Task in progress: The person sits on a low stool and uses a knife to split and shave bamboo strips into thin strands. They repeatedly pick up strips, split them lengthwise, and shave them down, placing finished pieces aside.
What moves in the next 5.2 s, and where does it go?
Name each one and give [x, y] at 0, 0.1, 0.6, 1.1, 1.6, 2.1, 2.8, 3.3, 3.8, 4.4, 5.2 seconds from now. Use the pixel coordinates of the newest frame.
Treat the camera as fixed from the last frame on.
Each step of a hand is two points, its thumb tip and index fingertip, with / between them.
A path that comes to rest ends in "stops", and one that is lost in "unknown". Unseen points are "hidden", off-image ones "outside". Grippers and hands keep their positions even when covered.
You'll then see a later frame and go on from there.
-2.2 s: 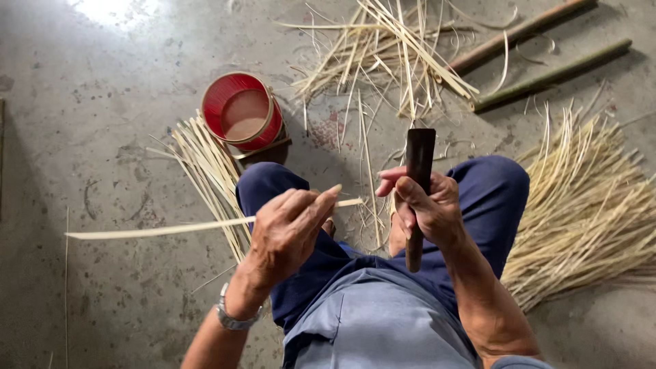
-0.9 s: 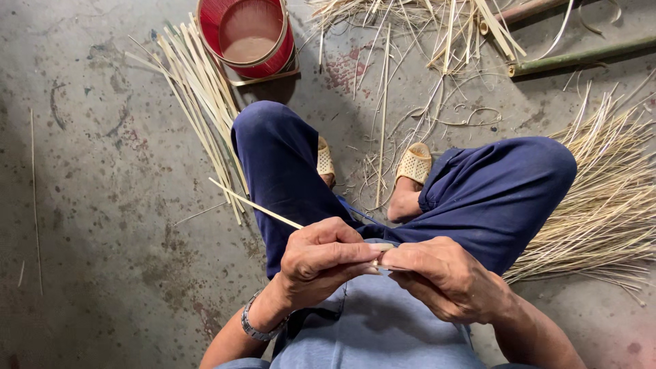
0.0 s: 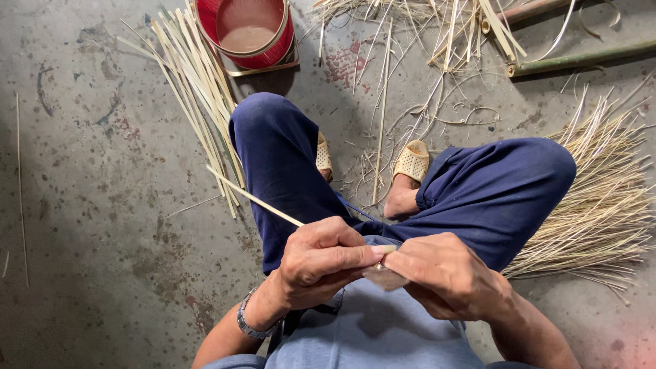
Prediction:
knife with wooden handle: [395, 275] [400, 282] [399, 288] [407, 271] [401, 269] [401, 269] [395, 271] [389, 278] [404, 255] [391, 238] [398, 233]
thin bamboo strip: [292, 220] [292, 216] [294, 215] [288, 223] [286, 223] [287, 223] [290, 225] [287, 222] [297, 243] [290, 245] [307, 238]
left hand: [376, 269]/[383, 250] [376, 274]/[383, 255] [378, 279]/[383, 260] [378, 267]/[382, 243] [379, 267]/[381, 243] [380, 266]/[381, 242] [375, 269]/[380, 248] [376, 273]/[374, 258] [356, 265]/[363, 232] [355, 244]/[356, 229] [336, 236]/[342, 225]
right hand: [398, 281]/[388, 260] [398, 281]/[391, 262] [396, 281]/[392, 267] [402, 274]/[392, 251] [403, 273]/[392, 252] [402, 275]/[392, 253] [393, 274]/[387, 255] [394, 279]/[386, 263] [395, 269]/[389, 251] [385, 249]/[383, 241] [384, 239]/[375, 246]

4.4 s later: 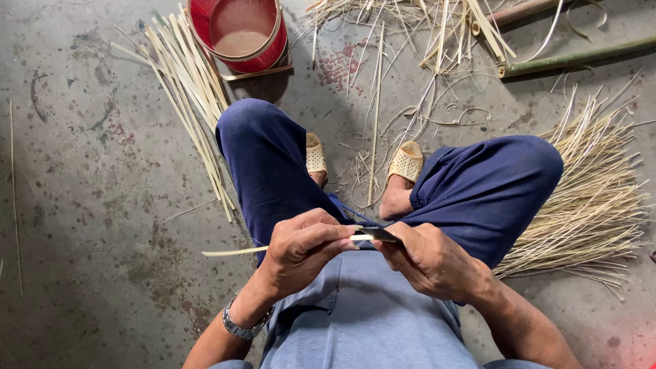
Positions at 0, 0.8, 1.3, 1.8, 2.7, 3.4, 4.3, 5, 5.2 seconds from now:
knife with wooden handle: [387, 238] [394, 234] [381, 236] [403, 238] [394, 226] [384, 230] [380, 225] stops
thin bamboo strip: [287, 245] [304, 238] [305, 240] [291, 233] [313, 210] [326, 206] [335, 193] [355, 176] [359, 174]
left hand: [352, 244]/[353, 229] [333, 236]/[339, 225] [349, 228]/[351, 220] [324, 225]/[321, 207] [316, 217]/[314, 200] [328, 213]/[326, 202] [317, 214]/[316, 203] [310, 213]/[307, 197] [313, 213]/[310, 200]
right hand: [381, 249]/[379, 242] [381, 239]/[371, 246] [368, 232]/[359, 241] [379, 206]/[367, 222] [369, 190]/[360, 205] [357, 196]/[349, 212] [350, 195]/[346, 209] stops

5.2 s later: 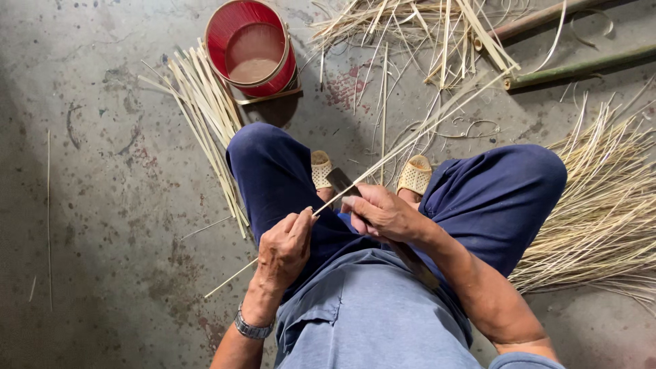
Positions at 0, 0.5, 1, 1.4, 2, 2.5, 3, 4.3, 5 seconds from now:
knife with wooden handle: [382, 228] [377, 228] [378, 227] [376, 228] [378, 226] [382, 226] [380, 227] [381, 239] [415, 207]
thin bamboo strip: [359, 179] [368, 169] [385, 156] [419, 140] [429, 130] [426, 124] [424, 113] [427, 108] [426, 115]
left hand: [315, 219]/[313, 207] [326, 213]/[326, 190] [315, 217]/[313, 207] [328, 211]/[327, 195] [312, 217]/[311, 209] [321, 214]/[319, 201] [319, 216]/[318, 202] [329, 210]/[326, 215] [341, 203]/[354, 211]
right hand: [348, 198]/[345, 211] [345, 202]/[342, 215] [347, 199]/[343, 211] [345, 203]/[340, 215] [348, 197]/[344, 209] [348, 198]/[345, 211] [347, 200]/[344, 212] [345, 203]/[341, 217] [392, 179]/[383, 180]

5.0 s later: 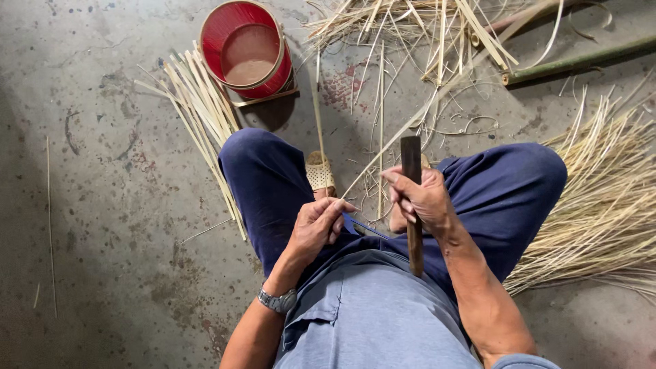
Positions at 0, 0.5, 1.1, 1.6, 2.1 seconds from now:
knife with wooden handle: [413, 205] [402, 197] [381, 203] [415, 156] [418, 185]
thin bamboo strip: [422, 113] [328, 127] [345, 103] [420, 125] [341, 63]
left hand: [339, 203]/[352, 210] [353, 197]/[367, 206] [364, 207]/[377, 218] [367, 243]/[379, 243] [356, 202]/[363, 196]
right hand: [388, 177]/[380, 179] [389, 165]/[386, 160] [352, 179]/[350, 187] [395, 126]/[399, 128] [406, 153]/[403, 157]

